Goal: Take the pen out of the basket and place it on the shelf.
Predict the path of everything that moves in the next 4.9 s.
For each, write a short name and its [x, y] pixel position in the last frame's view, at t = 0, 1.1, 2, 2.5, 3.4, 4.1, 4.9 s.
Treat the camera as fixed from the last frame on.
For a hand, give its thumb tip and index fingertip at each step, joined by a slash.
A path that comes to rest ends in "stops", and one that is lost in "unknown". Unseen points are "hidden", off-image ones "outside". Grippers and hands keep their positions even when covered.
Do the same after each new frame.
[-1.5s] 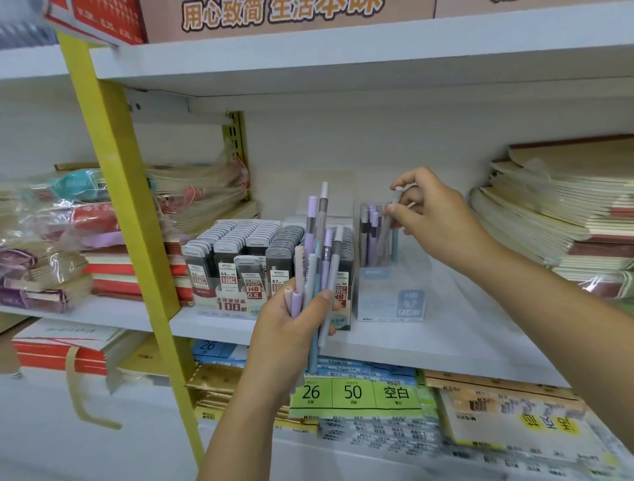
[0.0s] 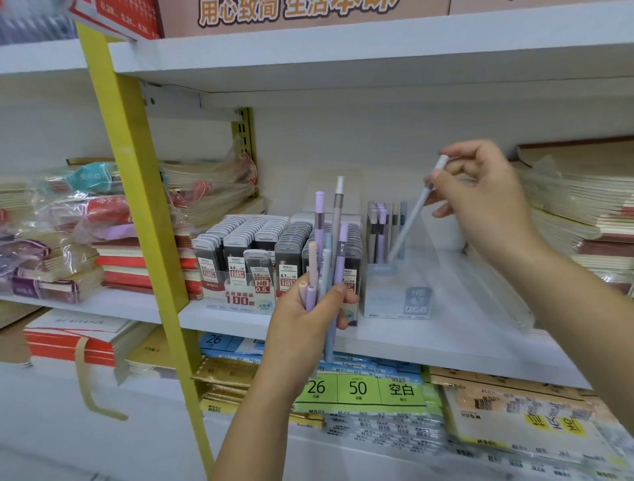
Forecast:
bunch of pastel pens: [325, 280] [327, 283] [315, 283] [312, 286] [320, 282] [322, 287] [324, 306]
light grey pen: [416, 209] [395, 233] hidden hidden hidden hidden hidden
grey pen with white cap: [336, 228] [345, 231] [377, 239] hidden hidden hidden hidden
purple pen: [339, 270] [344, 275] [331, 277] [334, 274] [400, 228] [386, 245] hidden
purple pen: [319, 243] [323, 247] [311, 248] [308, 246] [318, 247] [323, 249] [403, 223]
left hand: [339, 281]/[353, 294] [340, 287]/[350, 298] [328, 285]/[337, 296] [331, 284]/[346, 295] [337, 282]/[346, 275] [340, 285]/[347, 276] [348, 296]/[353, 291]
right hand: [434, 169]/[445, 151] [392, 195]/[383, 181] [383, 226]/[380, 211] [370, 226]/[367, 207] [408, 198]/[413, 188] [389, 225]/[390, 216] [411, 196]/[405, 191]

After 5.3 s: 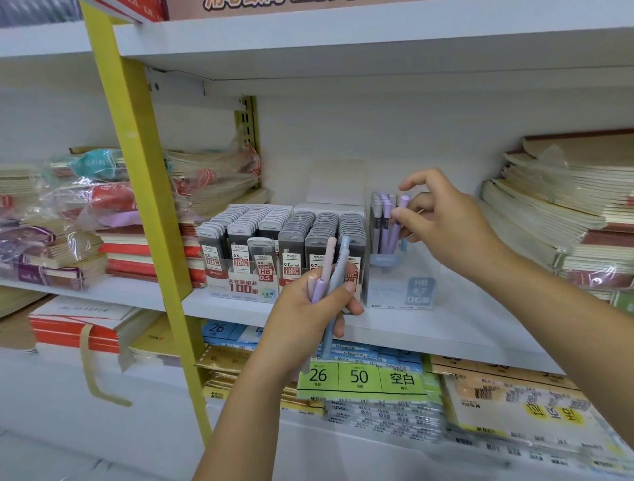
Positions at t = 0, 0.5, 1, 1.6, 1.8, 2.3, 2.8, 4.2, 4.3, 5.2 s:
bunch of pastel pens: [326, 292] [326, 292] [331, 301] [325, 292] [327, 291] [331, 293] [341, 299] [336, 291] [338, 291] [340, 294]
light blue pen: [336, 288] [341, 288] [414, 219] [410, 228] [408, 229] [413, 226] stops
light grey pen: hidden hidden [342, 294] [337, 282] [340, 280] [346, 276] [379, 257] [410, 224] [405, 227] hidden
pale pink pen: [324, 281] [326, 279] [332, 286] [327, 277] [328, 276] [333, 278] [347, 279] [345, 268] [348, 267] [357, 267]
left hand: [349, 281]/[353, 277] [354, 276]/[362, 274] [363, 283]/[365, 287] [339, 270]/[361, 276] [344, 269]/[360, 275] [351, 265]/[370, 262] [363, 265]/[383, 287] [354, 257]/[368, 271] [355, 258]/[370, 265] [363, 262]/[380, 252]
right hand: [392, 208]/[400, 196] [385, 213]/[382, 212] [452, 178]/[453, 176] [411, 197]/[412, 194] [402, 200]/[411, 190] [415, 197]/[415, 189] [400, 209]/[389, 207] [406, 203]/[418, 186] [402, 209]/[414, 190] [398, 205]/[386, 202]

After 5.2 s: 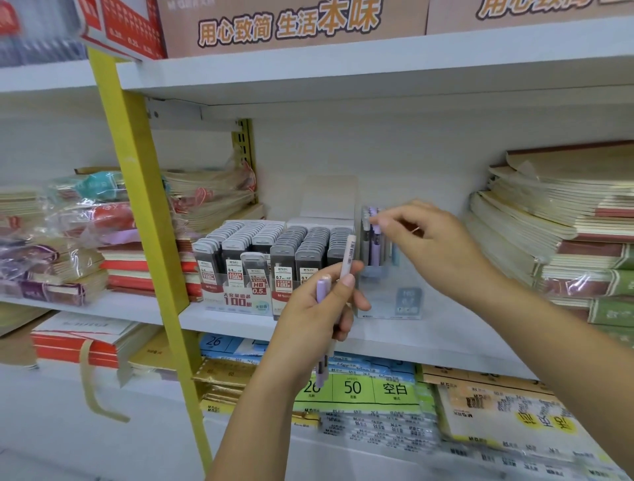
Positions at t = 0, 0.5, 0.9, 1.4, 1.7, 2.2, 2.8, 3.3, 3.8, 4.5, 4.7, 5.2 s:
bunch of pastel pens: [328, 305] [305, 334] [310, 332] [322, 330] [319, 332] [317, 332] [337, 343] hidden hidden hidden hidden hidden
pale pink pen: [343, 280] [368, 277] [361, 285] [397, 227] [389, 239] [388, 244] [388, 241] [388, 241] [388, 241] hidden hidden hidden
pale pink pen: hidden hidden hidden hidden hidden hidden [359, 305] [361, 303] [421, 216] [394, 240] [391, 242] [390, 244]
purple pen: hidden hidden hidden hidden hidden hidden hidden [297, 338] [320, 330] [322, 325] [322, 325] [346, 311]
left hand: [349, 274]/[365, 265] [339, 286]/[351, 285] [343, 278]/[352, 276] [334, 281]/[351, 282] [334, 284]/[351, 284] [332, 285]/[350, 282] [361, 305]/[383, 303] [338, 293]/[343, 292] [328, 280]/[339, 297] [332, 288]/[348, 283] [332, 289]/[347, 283] [325, 278]/[331, 279]
right hand: [381, 220]/[370, 217] [401, 257]/[398, 243] [366, 295]/[348, 261] [397, 211]/[399, 186] [389, 223]/[391, 203] [391, 225]/[391, 207] [367, 274]/[360, 272] [384, 311]/[379, 305] [412, 200]/[406, 174] [395, 223]/[395, 205] [388, 228]/[393, 209] [381, 284]/[375, 277]

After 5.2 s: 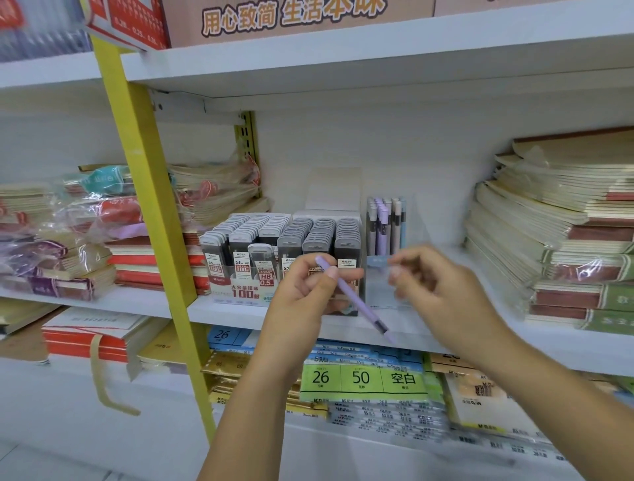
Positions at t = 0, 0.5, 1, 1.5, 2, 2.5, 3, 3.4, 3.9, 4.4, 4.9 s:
purple pen: [355, 300] [415, 261] [402, 228] [391, 235] [385, 243] hidden hidden hidden hidden hidden hidden
bunch of pastel pens: hidden hidden hidden hidden hidden outside outside outside outside [282, 426] [329, 403]
grey pen: hidden hidden hidden hidden hidden hidden hidden hidden outside [370, 459] [395, 370]
light blue pen: hidden hidden hidden hidden hidden hidden hidden hidden hidden outside [382, 397]
pale pink pen: hidden hidden hidden hidden hidden hidden hidden hidden hidden outside [366, 388]
left hand: [333, 267]/[339, 268] [365, 284]/[367, 281] [389, 309]/[382, 266] [384, 313]/[379, 269] [362, 372]/[365, 342] outside outside outside outside [308, 405]/[313, 420] [345, 376]/[369, 370]
right hand: [390, 272]/[383, 265] [449, 260]/[431, 239] [404, 214]/[404, 198] [390, 222]/[393, 205] [415, 272]/[410, 251] outside outside outside outside outside/[336, 480] [364, 360]/[350, 370]

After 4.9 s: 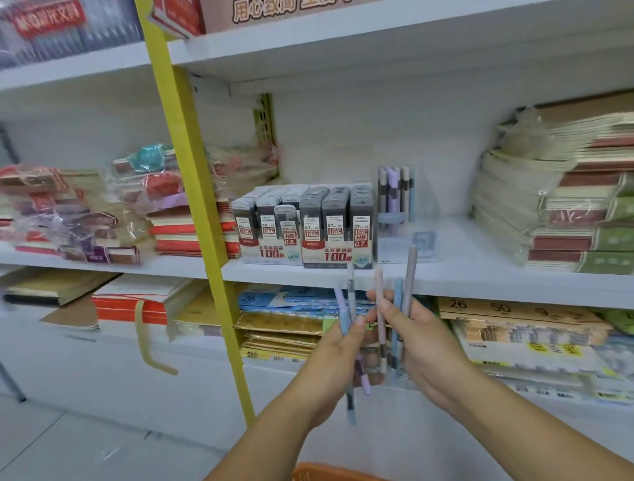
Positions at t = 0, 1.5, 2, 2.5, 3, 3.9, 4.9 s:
bunch of pastel pens: [350, 332] [327, 293] [332, 212] [319, 185] [321, 195] [344, 202] [333, 186]
grey pen: [406, 303] [408, 296] [451, 157] [407, 185] [388, 189] hidden hidden
light blue pen: [395, 325] [338, 283] [346, 209] [332, 186] [335, 194] [367, 200] [431, 162]
pale pink pen: [381, 319] [335, 278] [339, 200] [326, 175] [329, 182] [358, 187] [347, 173]
grey pen with white cap: hidden [327, 279] [333, 202] [318, 177] [321, 186] [347, 191] [337, 176]
left hand: [363, 310]/[383, 304] [355, 294]/[354, 299] [350, 209]/[350, 219] [333, 186]/[338, 191] [337, 195]/[338, 200] [366, 206]/[368, 201] [346, 182]/[355, 186]
right hand: [379, 296]/[367, 305] [426, 304]/[421, 287] [468, 146]/[490, 117] [407, 173]/[413, 154] [385, 181]/[391, 165] [368, 176]/[367, 158] [423, 146]/[431, 91]

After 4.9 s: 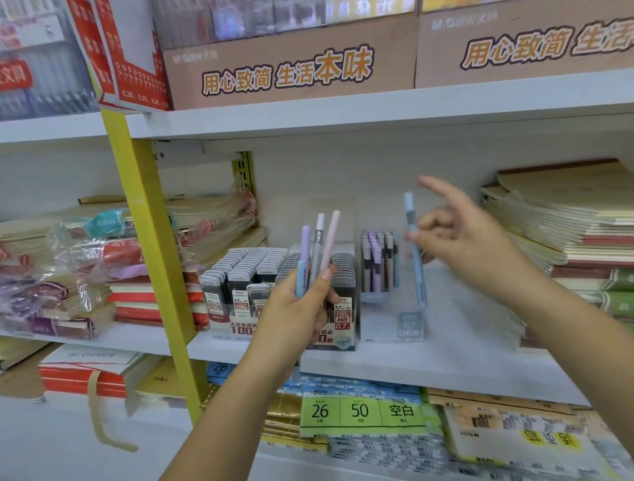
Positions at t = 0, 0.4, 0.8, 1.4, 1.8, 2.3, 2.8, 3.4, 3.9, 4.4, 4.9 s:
bunch of pastel pens: [311, 270] [303, 271] [305, 274] [342, 291] [299, 297] [318, 286] [306, 283] [302, 287] [324, 296] [312, 299] [317, 297]
light blue pen: [416, 249] [405, 254] [399, 263] [399, 260] [398, 258] hidden hidden hidden hidden hidden hidden
pale pink pen: [326, 256] [317, 259] [319, 262] [365, 278] [386, 292] [405, 288] [396, 264] [392, 267] hidden hidden hidden
grey pen with white cap: [315, 260] [306, 262] [309, 266] [352, 278] [308, 284] [329, 276] [332, 277] [330, 278] [369, 277] [394, 267] [388, 266]
left hand: [324, 268]/[335, 269] [317, 268]/[328, 272] [317, 273]/[328, 272] [359, 292]/[370, 297] [325, 292]/[334, 297] [335, 283]/[343, 278] [326, 278]/[335, 274] [323, 280]/[331, 274] [349, 287]/[362, 287] [323, 295]/[328, 305] [325, 294]/[339, 296]
right hand: [408, 234]/[415, 177] [402, 242]/[408, 220] [394, 252]/[403, 232] [370, 257]/[363, 237] [396, 295]/[389, 288] [393, 265]/[389, 211] [396, 250]/[389, 232] [396, 257]/[393, 243] [386, 253]/[384, 234] [394, 246]/[399, 235] [388, 248]/[390, 238]

